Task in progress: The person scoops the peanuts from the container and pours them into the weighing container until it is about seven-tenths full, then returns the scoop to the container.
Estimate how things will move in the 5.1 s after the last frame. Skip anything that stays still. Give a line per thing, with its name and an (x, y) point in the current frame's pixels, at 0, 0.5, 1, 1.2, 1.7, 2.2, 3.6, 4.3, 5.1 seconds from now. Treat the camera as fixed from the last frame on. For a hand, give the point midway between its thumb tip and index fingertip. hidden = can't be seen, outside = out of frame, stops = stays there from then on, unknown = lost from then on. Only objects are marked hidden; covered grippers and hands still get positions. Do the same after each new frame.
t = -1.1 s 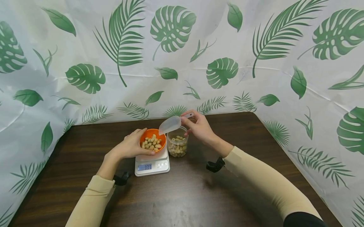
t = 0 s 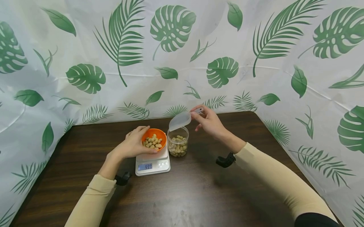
translucent plastic scoop: (183, 119) (186, 117) (184, 126) (183, 128) (182, 130) (181, 131) (178, 133) stops
left hand: (160, 138) (169, 135) (180, 134) (183, 135) stops
right hand: (197, 113) (199, 111) (194, 119) (192, 121) (190, 124) (188, 125) (183, 131) stops

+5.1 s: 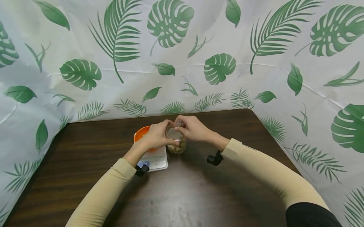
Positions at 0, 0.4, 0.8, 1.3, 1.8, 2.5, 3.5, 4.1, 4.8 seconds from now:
translucent plastic scoop: (175, 132) (175, 132) (175, 129) (178, 124) (181, 122) (183, 122) (185, 123) (188, 121) (185, 120)
right hand: (181, 128) (180, 128) (183, 123) (187, 118) (193, 115) (198, 116) (200, 119) (203, 118) (202, 116)

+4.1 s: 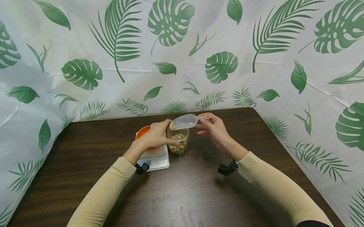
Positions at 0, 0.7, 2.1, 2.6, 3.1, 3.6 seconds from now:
translucent plastic scoop: (189, 120) (187, 119) (173, 119) (181, 116) (192, 119) (185, 127)
left hand: (183, 133) (181, 134) (158, 135) stops
right hand: (205, 117) (203, 115) (186, 113) (196, 109) (205, 112) (196, 121)

